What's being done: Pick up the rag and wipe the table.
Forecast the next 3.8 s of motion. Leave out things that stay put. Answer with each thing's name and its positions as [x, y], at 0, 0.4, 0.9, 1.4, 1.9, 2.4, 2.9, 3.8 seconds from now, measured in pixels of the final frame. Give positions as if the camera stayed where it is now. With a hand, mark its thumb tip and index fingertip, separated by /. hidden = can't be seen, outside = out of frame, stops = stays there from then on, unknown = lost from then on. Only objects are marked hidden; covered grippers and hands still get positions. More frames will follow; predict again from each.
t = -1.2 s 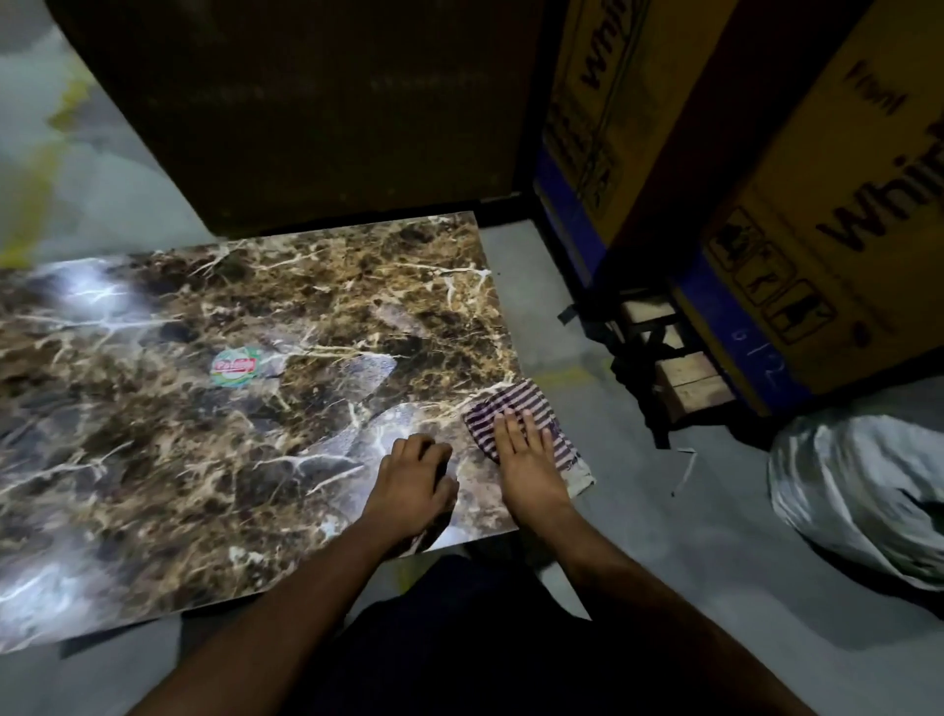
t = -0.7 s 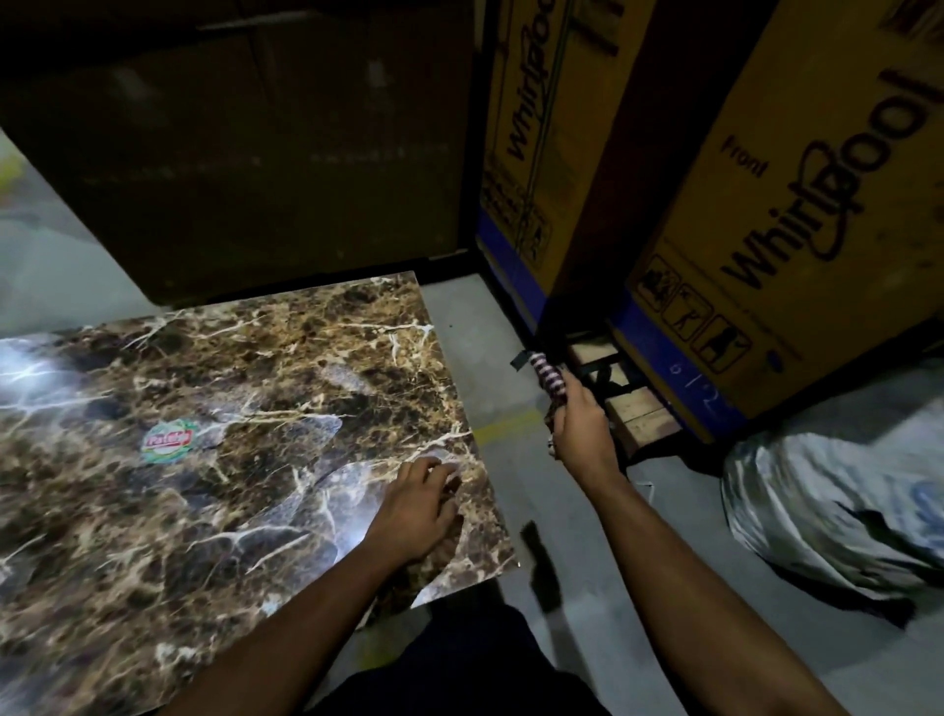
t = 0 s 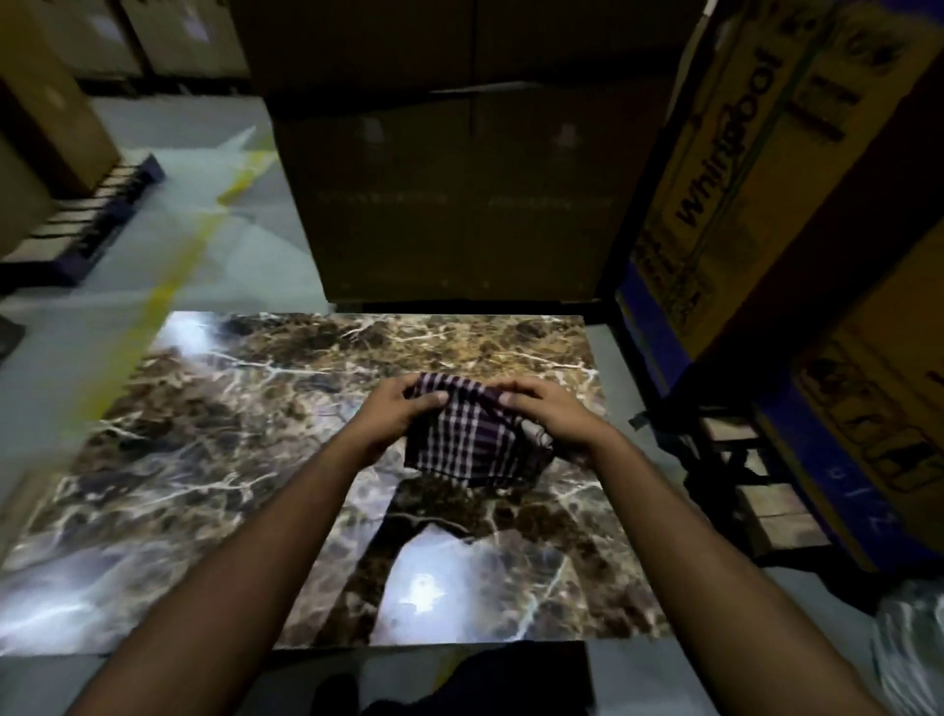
purple and white checkered rag: [472, 433] [315, 448] [274, 378] [292, 399] [298, 410] [218, 413] [10, 479] outside
left hand: [447, 395]/[449, 390] [278, 405]/[293, 404] [212, 397]/[216, 352] [207, 366]/[220, 380] [285, 347]/[234, 285] [208, 458]/[222, 455] outside outside
right hand: [501, 401]/[484, 392] [359, 458]/[353, 444] [357, 397]/[341, 368] [383, 383]/[370, 407] [275, 400]/[278, 341] [209, 352]/[212, 352] [67, 432]/[83, 433] [26, 481]/[41, 469]

